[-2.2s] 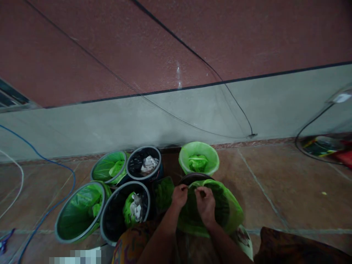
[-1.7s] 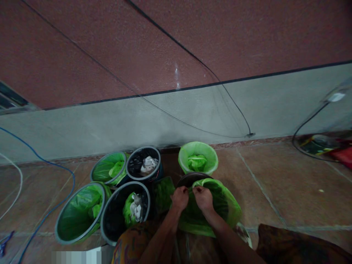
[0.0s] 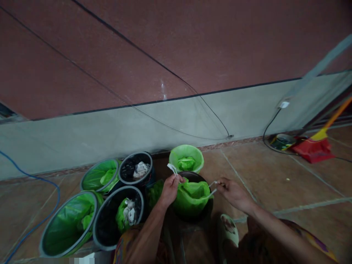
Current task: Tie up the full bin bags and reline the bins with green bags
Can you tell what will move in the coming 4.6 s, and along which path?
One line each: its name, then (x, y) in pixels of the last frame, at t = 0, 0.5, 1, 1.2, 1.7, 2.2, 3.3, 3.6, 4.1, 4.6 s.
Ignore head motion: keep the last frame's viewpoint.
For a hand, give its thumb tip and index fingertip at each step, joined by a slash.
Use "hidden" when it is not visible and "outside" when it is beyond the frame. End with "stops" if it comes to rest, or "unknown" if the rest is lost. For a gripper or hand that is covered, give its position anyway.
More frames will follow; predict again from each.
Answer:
left hand: (179, 175)/(183, 183) (194, 181)/(194, 189) (197, 186)/(195, 197) (191, 179)/(193, 190) (189, 180)/(190, 182) (191, 187)/(193, 187) (184, 176)/(185, 183) (189, 185)/(189, 185) (189, 182)/(190, 184) (189, 185)/(186, 185)
right hand: (216, 183)/(215, 188) (192, 174)/(193, 181) unknown

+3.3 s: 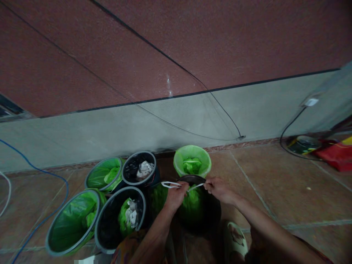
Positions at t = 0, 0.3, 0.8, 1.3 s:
left hand: (188, 183)/(190, 191) (195, 193)/(194, 193) (195, 190)/(195, 192) (194, 194)/(191, 193)
right hand: (205, 186)/(206, 192) (196, 189)/(202, 197) (191, 189)/(195, 197) (196, 197)/(201, 202)

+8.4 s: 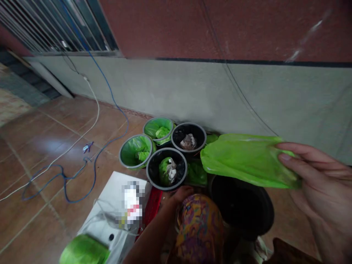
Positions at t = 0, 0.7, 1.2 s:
empty green bin bag: (249, 160) outside (280, 239)
left hand: (195, 194)/(196, 197) (269, 241)/(278, 234) (225, 201)/(232, 197)
right hand: (277, 161)/(275, 153) outside/(316, 256) (350, 240)/(324, 216)

